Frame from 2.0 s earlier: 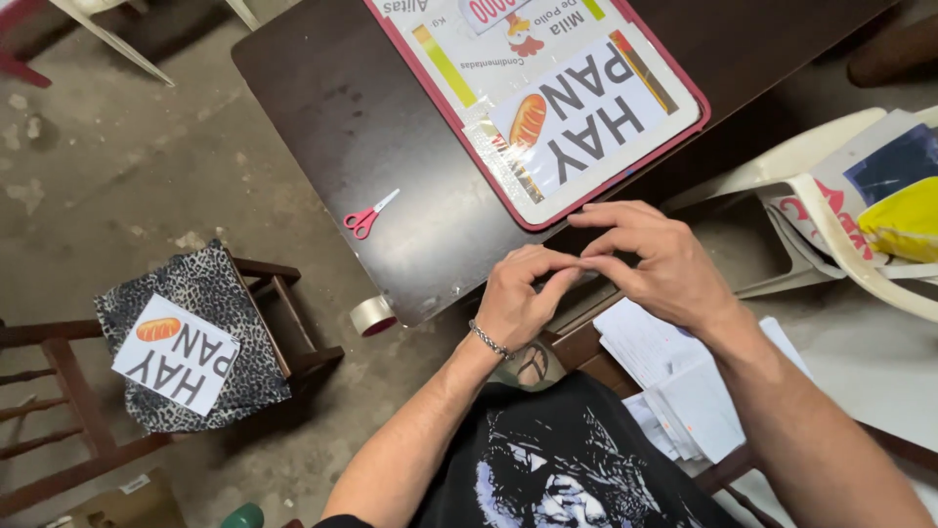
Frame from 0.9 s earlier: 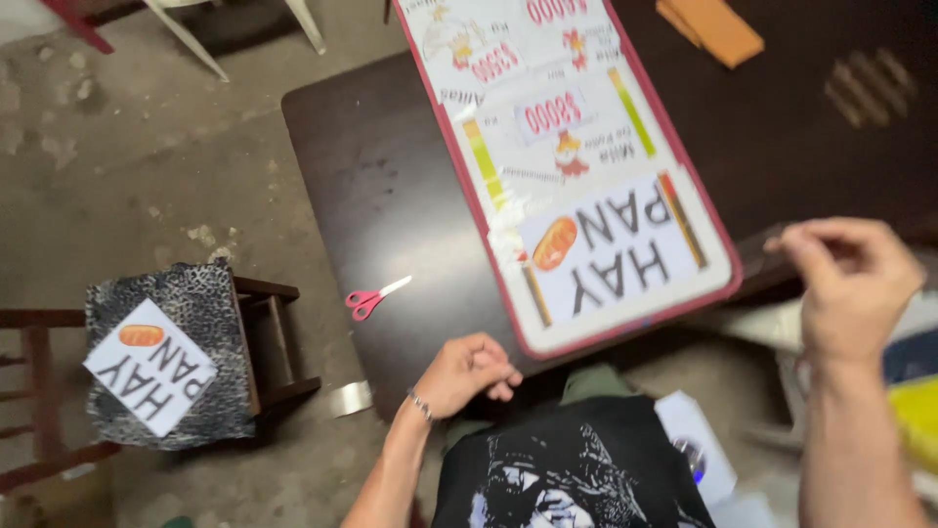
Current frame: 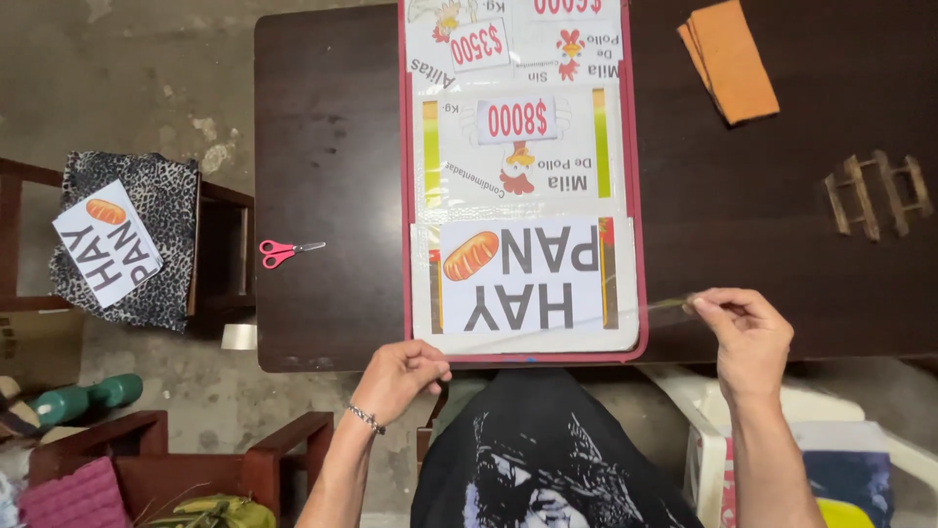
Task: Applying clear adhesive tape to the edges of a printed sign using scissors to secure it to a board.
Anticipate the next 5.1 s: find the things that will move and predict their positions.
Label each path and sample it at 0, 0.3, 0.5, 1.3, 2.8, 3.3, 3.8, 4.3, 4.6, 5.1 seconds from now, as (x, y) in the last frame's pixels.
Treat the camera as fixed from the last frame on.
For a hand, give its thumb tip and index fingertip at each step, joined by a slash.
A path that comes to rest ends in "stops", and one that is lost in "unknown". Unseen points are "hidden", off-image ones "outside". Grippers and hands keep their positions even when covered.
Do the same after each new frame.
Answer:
strip of clear adhesive tape: (564, 326) (547, 322) (543, 314) (528, 280) (536, 263) stops
left hand: (443, 365)/(447, 372) (423, 342)/(422, 351) (415, 333)/(418, 329) (419, 292)/(408, 274) (435, 269)/(431, 266) (438, 272)/(432, 265) (437, 271)/(425, 251) stops
right hand: (698, 300)/(705, 300) (673, 305)/(681, 303) (671, 306)/(694, 283) (644, 276)/(662, 251) (633, 258)/(635, 251) (629, 260)/(643, 240) (628, 260)/(645, 235) (624, 260)/(638, 236) stops

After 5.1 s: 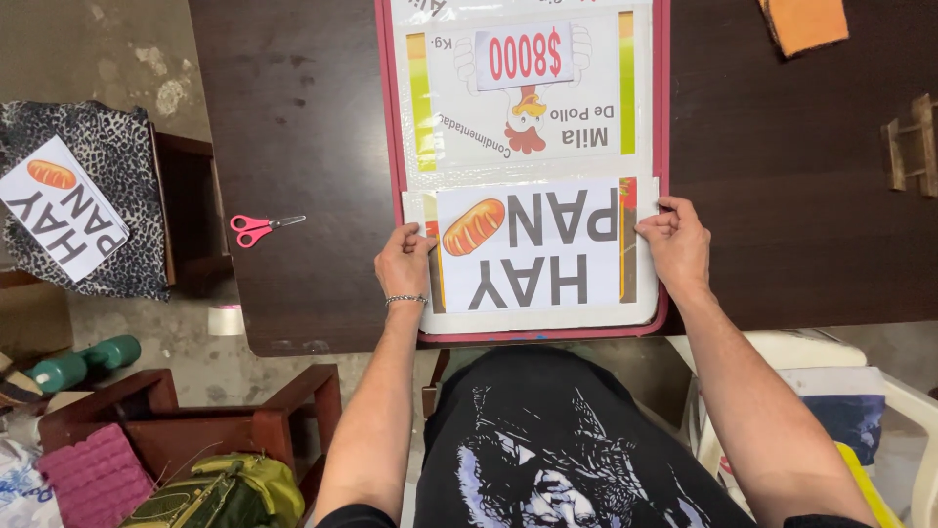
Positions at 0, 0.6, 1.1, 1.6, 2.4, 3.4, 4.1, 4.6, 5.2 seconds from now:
left hand: (433, 240)/(418, 227) (435, 242)/(418, 228) (436, 241)/(409, 226) (419, 238)/(394, 229) (557, 293)/(526, 234) (417, 237)/(349, 220) (591, 296)/(567, 230) (636, 284)/(605, 217) (659, 287)/(629, 213)

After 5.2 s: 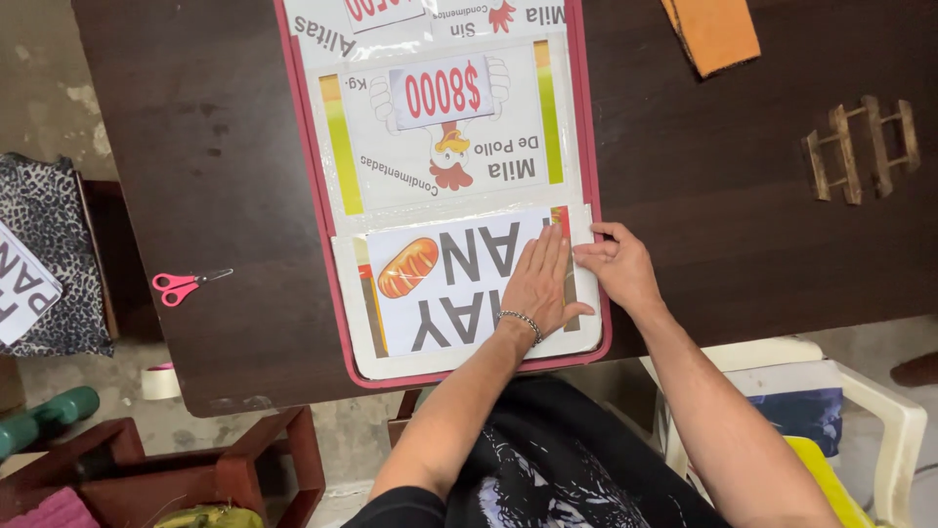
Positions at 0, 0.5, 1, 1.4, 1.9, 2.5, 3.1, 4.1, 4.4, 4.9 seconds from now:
left hand: (598, 316)/(565, 241) (619, 316)/(589, 235) (506, 326)/(493, 288) (376, 390)/(363, 369) (356, 399)/(343, 379) (354, 387)/(344, 365) (353, 326)/(341, 306) (375, 289)/(377, 288) stops
right hand: (581, 261)/(591, 227) (636, 301)/(644, 275) (561, 289)/(567, 268) (379, 271)/(360, 269) (377, 247)/(388, 252) (390, 242)/(400, 244) (390, 264)/(393, 257) (374, 282)/(377, 282) (383, 270)/(380, 269) (404, 261)/(397, 263)

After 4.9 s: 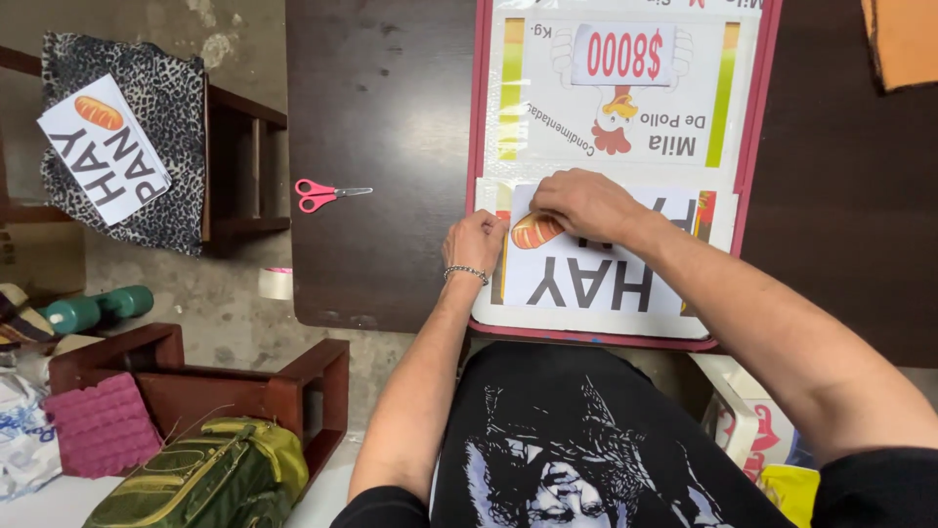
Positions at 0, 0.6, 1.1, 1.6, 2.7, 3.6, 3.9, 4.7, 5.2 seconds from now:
right hand: (547, 211)/(540, 211) (538, 208)/(520, 209) (551, 216)/(513, 203) (555, 202)/(515, 205) (562, 199)/(514, 205) stops

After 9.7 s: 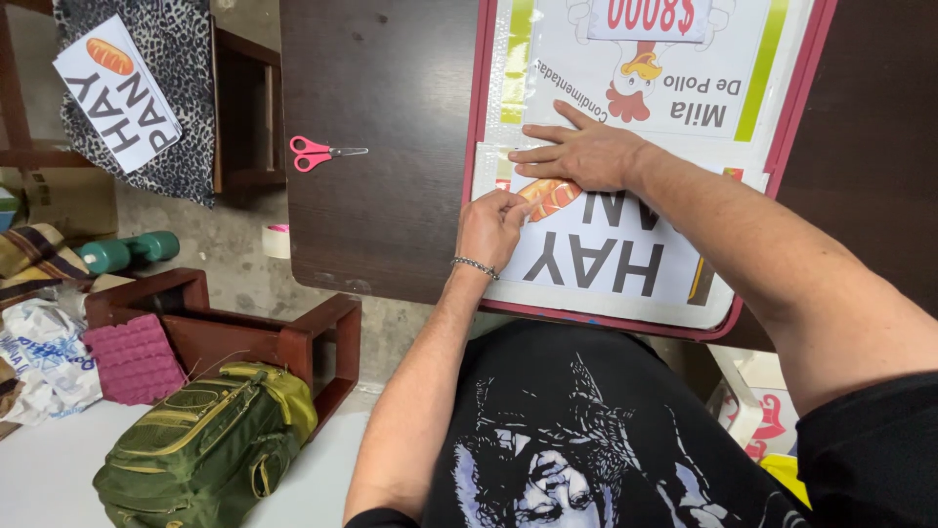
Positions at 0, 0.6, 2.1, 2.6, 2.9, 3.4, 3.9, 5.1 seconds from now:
right hand: (573, 166)/(520, 172) (570, 167)/(517, 173) (568, 167)/(515, 173) (569, 168)/(516, 173) (569, 168)/(516, 173) (569, 167)/(517, 174) (568, 167)/(516, 174) (536, 244)/(576, 189)

